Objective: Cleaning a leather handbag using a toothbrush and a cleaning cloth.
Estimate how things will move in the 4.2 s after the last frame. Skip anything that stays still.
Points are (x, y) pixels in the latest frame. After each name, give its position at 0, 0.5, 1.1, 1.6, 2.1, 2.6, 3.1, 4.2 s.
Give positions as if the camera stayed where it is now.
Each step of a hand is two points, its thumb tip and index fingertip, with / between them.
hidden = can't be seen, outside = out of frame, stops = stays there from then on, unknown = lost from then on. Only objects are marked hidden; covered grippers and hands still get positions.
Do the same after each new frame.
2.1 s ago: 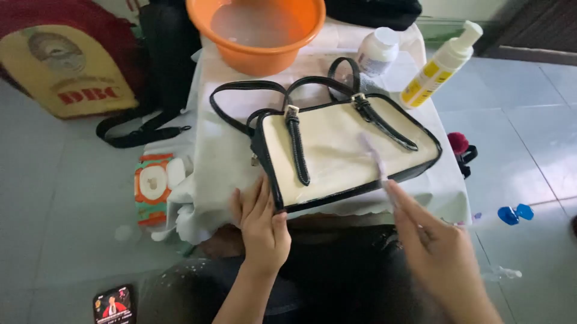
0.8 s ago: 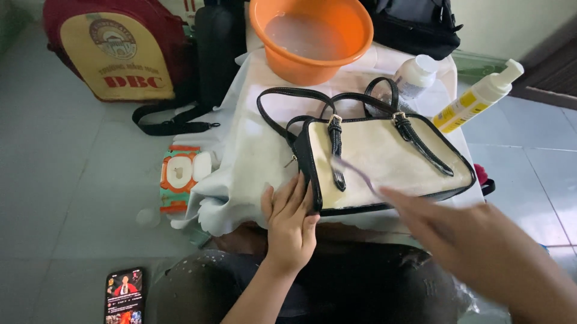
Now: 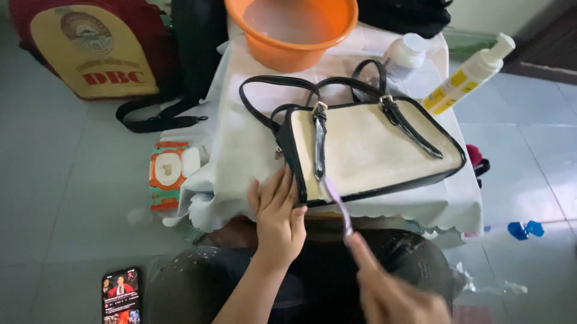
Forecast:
purple toothbrush: (343, 212) (407, 196) (407, 189) (367, 216) (435, 171) (389, 171) (369, 174) (386, 212)
right hand: (373, 278)/(358, 238) (413, 250)/(417, 215) (401, 251)/(407, 216) (395, 270)/(378, 240) (455, 228)/(446, 189) (434, 214)/(423, 186) (409, 227)/(394, 186) (411, 273)/(400, 233)

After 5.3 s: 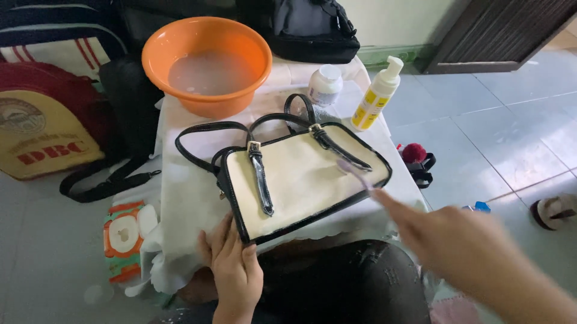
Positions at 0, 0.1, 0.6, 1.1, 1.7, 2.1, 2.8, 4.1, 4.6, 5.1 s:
purple toothbrush: (363, 181) (387, 173) (416, 180) (365, 140) (398, 172) (270, 165) (297, 170) (304, 205) (370, 201) (299, 231)
left hand: (251, 241)/(247, 213) (252, 241)/(248, 211) (253, 241)/(249, 213) (251, 238)/(251, 217) (264, 237)/(254, 212) (263, 234)/(251, 206) (264, 235)/(252, 205) (265, 236)/(252, 207) (260, 236)/(253, 213) (254, 237)/(249, 211)
right hand: (394, 224)/(381, 187) (434, 201)/(408, 178) (465, 213)/(441, 192) (389, 150)/(369, 147) (444, 196)/(417, 185) (308, 193)/(289, 175) (339, 198)/(318, 180) (350, 228)/(319, 212) (369, 254)/(375, 219) (306, 286)/(308, 252)

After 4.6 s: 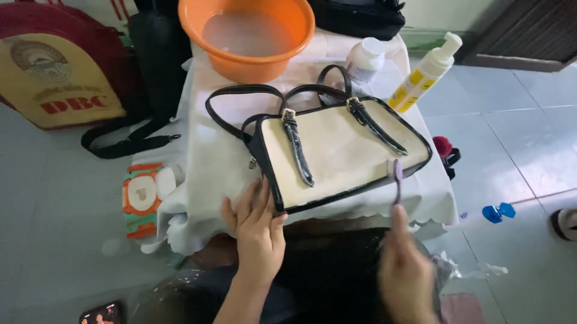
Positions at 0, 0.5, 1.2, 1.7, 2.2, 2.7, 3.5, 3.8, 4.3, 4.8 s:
purple toothbrush: (398, 191) (322, 212) (357, 205) (368, 183) (361, 199) (393, 169) (400, 179) (401, 173) (318, 209) (390, 173)
right hand: (390, 245)/(402, 209) (322, 267)/(328, 234) (344, 247)/(345, 246) (367, 205)/(353, 229) (358, 217)/(349, 241) (389, 191)/(386, 217) (392, 201)/(374, 219) (397, 193)/(384, 214) (320, 235)/(321, 266) (384, 191)/(376, 220)

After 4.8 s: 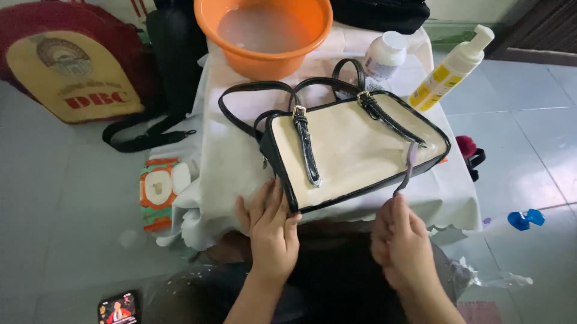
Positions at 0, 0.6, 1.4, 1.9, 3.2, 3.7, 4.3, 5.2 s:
purple toothbrush: (408, 175) (368, 189) (414, 184) (340, 210) (347, 209) (412, 173) (433, 169) (350, 182)
left hand: (299, 212)/(291, 185) (294, 213)/(289, 187) (297, 210)/(291, 186) (296, 214)/(289, 185) (305, 215)/(293, 185) (303, 216)/(293, 187) (301, 218)/(293, 190) (320, 216)/(294, 184)
right hand: (401, 193)/(391, 224) (371, 208)/(363, 242) (404, 204)/(387, 223) (351, 231)/(350, 269) (349, 231)/(336, 258) (405, 199)/(390, 224) (431, 188)/(425, 218) (398, 198)/(381, 185)

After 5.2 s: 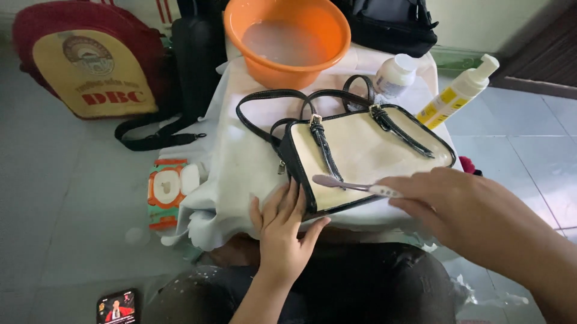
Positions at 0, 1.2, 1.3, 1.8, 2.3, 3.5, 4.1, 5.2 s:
purple toothbrush: (359, 187) (340, 241) (339, 236) (324, 158) (314, 143) (379, 193) (446, 181) (424, 145)
left hand: (327, 220)/(305, 187) (317, 215)/(308, 184) (312, 213)/(304, 182) (315, 210)/(304, 185) (313, 214)/(305, 186) (308, 218)/(302, 198) (308, 221)/(302, 198) (301, 224)/(300, 203)
right hand: (405, 204)/(388, 192) (379, 304)/(351, 253) (392, 276)/(357, 236) (365, 200)/(345, 162) (344, 182)/(321, 138) (408, 255)/(395, 207) (472, 239)/(465, 190) (450, 163)/(422, 144)

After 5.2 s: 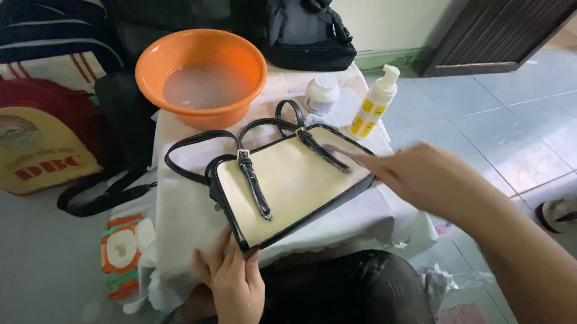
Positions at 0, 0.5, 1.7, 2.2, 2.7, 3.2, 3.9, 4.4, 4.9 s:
purple toothbrush: (350, 156) (382, 176) (324, 160) (326, 159) (310, 154) (319, 194) (337, 214) (364, 201) (286, 223)
left hand: (256, 256)/(251, 235) (259, 253)/(252, 230) (264, 253)/(252, 227) (264, 249)/(252, 227) (263, 249)/(251, 227) (268, 250)/(255, 225) (264, 248)/(253, 224) stops
right hand: (375, 170)/(350, 154) (403, 223)/(391, 195) (364, 208)/(337, 159) (365, 189)/(343, 159) (342, 170)/(320, 148) (369, 243)/(344, 202) (379, 266)/(355, 217) (386, 242)/(374, 217) (344, 277)/(310, 228)

